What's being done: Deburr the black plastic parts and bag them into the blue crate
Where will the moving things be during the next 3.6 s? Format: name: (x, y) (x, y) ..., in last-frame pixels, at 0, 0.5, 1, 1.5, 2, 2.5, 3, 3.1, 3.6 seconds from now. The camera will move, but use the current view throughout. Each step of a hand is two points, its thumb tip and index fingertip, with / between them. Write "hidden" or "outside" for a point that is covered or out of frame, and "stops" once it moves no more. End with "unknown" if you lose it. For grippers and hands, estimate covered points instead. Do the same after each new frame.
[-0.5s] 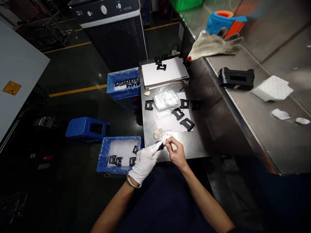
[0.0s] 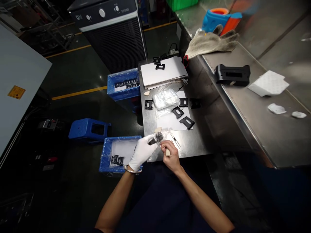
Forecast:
black plastic part: (155, 138) (155, 146) (143, 159) (136, 183) (107, 196) (125, 165) (130, 160) stops
clear plastic bag: (159, 137) (156, 142) (143, 154) (134, 182) (109, 195) (125, 165) (130, 160) stops
beige deburring scraper: (168, 152) (163, 154) (153, 169) (139, 175) (98, 181) (124, 163) (123, 161) (123, 161) (123, 157)
black plastic part: (134, 161) (134, 161) (134, 161) (134, 161) (134, 161) (134, 161) (133, 160) (131, 160) (118, 173)
clear plastic bag: (134, 161) (134, 161) (134, 161) (134, 161) (134, 161) (134, 161) (133, 160) (131, 160) (118, 174)
left hand: (160, 142)/(162, 136) (159, 155)/(161, 152) (145, 167)/(147, 165) (133, 189)/(132, 178) (99, 199)/(103, 189) (121, 163)/(122, 161) (128, 160)/(128, 156) (127, 160)/(127, 156) (121, 159)/(124, 159)
right hand: (164, 149)/(161, 151) (160, 154)/(160, 156) (151, 170)/(150, 173) (132, 179)/(135, 182) (91, 186)/(96, 188) (122, 163)/(121, 164) (133, 161)/(132, 159) (131, 160)/(131, 160) (119, 156)/(121, 160)

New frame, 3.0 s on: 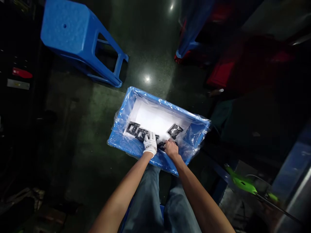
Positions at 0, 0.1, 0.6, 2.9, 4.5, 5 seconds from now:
beige deburring scraper: (194, 192) (206, 203) hidden hidden hidden hidden
black plastic part: (164, 145) (165, 149) outside hidden hidden hidden
clear plastic bag: (164, 145) (165, 149) outside hidden hidden hidden

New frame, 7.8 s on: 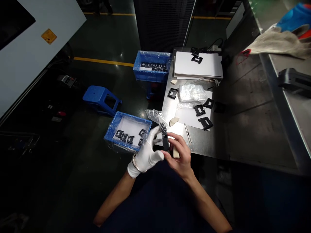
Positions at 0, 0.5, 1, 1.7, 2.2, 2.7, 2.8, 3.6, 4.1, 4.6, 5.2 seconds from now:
beige deburring scraper: (175, 153) (186, 151) (191, 150) (194, 152) (196, 157) (196, 161) (199, 160) (234, 140) (225, 121) (214, 130) (193, 135)
black plastic part: (164, 140) (161, 144) (164, 144) (166, 144) (167, 150) (165, 154) (167, 153) (157, 141) (185, 131) (179, 133) (179, 142)
clear plastic bag: (156, 119) (173, 135) (175, 133) (179, 137) (179, 142) (178, 144) (181, 144) (170, 146) (191, 124) (185, 122) (178, 131)
left hand: (166, 148)/(162, 126) (164, 150)/(168, 144) (167, 151)/(171, 142) (170, 151)/(171, 142) (171, 158)/(174, 148) (170, 159)/(175, 150) (169, 160)/(174, 151) (162, 142)/(158, 140) (190, 133)/(185, 130) (182, 136)/(180, 134) (179, 140)/(181, 140)
right hand: (162, 151)/(165, 140) (173, 150)/(173, 136) (177, 144)/(175, 137) (181, 146)/(178, 140) (184, 151)/(179, 145) (184, 153)/(179, 148) (184, 152)/(179, 150) (225, 132)/(220, 137) (230, 125)/(217, 120) (214, 130)/(212, 130) (189, 139)/(189, 139)

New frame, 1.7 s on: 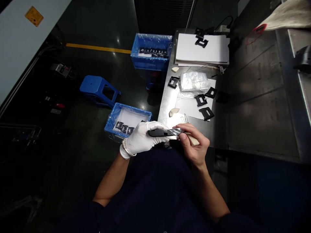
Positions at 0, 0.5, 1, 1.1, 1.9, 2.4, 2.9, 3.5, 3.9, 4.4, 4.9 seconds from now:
beige deburring scraper: (193, 140) (195, 145) (194, 149) (198, 148) (236, 129) (228, 108) (216, 118) (193, 124) (188, 124) (196, 124) (189, 126)
black plastic part: (165, 133) (165, 138) (163, 142) (165, 141) (156, 131) (185, 120) (179, 122) (178, 131) (175, 131) (174, 124) (174, 124)
clear plastic bag: (178, 126) (178, 130) (177, 133) (180, 132) (169, 136) (191, 113) (186, 110) (177, 120) (176, 117) (178, 113) (177, 114)
left hand: (168, 140)/(170, 131) (169, 146)/(173, 136) (168, 147)/(173, 138) (167, 148)/(172, 139) (161, 132)/(157, 131) (190, 122)/(185, 119) (182, 125)/(179, 122) (178, 129)/(180, 128) (176, 130)/(176, 131) (175, 126)/(173, 125) (172, 126)/(175, 125)
right hand: (180, 135)/(177, 128) (182, 139)/(178, 133) (183, 141)/(178, 136) (183, 141)/(178, 138) (227, 120)/(222, 126) (233, 112)/(219, 108) (216, 118)/(213, 118) (188, 127)/(189, 127) (184, 127)/(186, 129) (191, 130)/(190, 127) (185, 131)/(184, 121)

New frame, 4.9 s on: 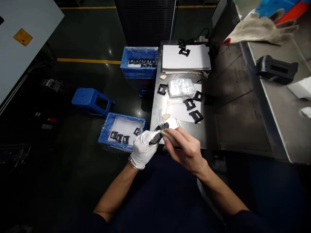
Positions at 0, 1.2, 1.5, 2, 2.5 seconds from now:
beige deburring scraper: (169, 137) (161, 134) (161, 126) (155, 133) (153, 124)
black plastic part: (159, 134) (155, 134) (152, 133) (150, 128) (147, 133)
clear plastic bag: (160, 124) (156, 125) (153, 115) (149, 116) (153, 113)
left hand: (158, 136)/(159, 135) (152, 134)/(153, 137) (150, 133)/(151, 133) (148, 131)/(149, 131) (146, 131)/(148, 134)
right hand: (167, 141)/(163, 132) (158, 137)/(153, 129) (157, 134)/(152, 126) (156, 131)/(151, 124) (151, 132)/(146, 125)

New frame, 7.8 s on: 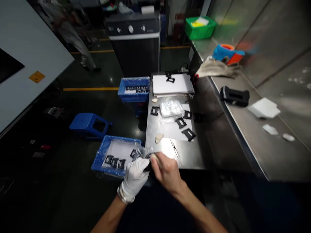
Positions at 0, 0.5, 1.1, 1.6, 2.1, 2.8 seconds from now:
black plastic part: (148, 164) (149, 150) (150, 131) (152, 120) (152, 119) (150, 121)
clear plastic bag: (142, 153) (146, 141) (151, 124) (150, 106) (148, 109) (144, 110)

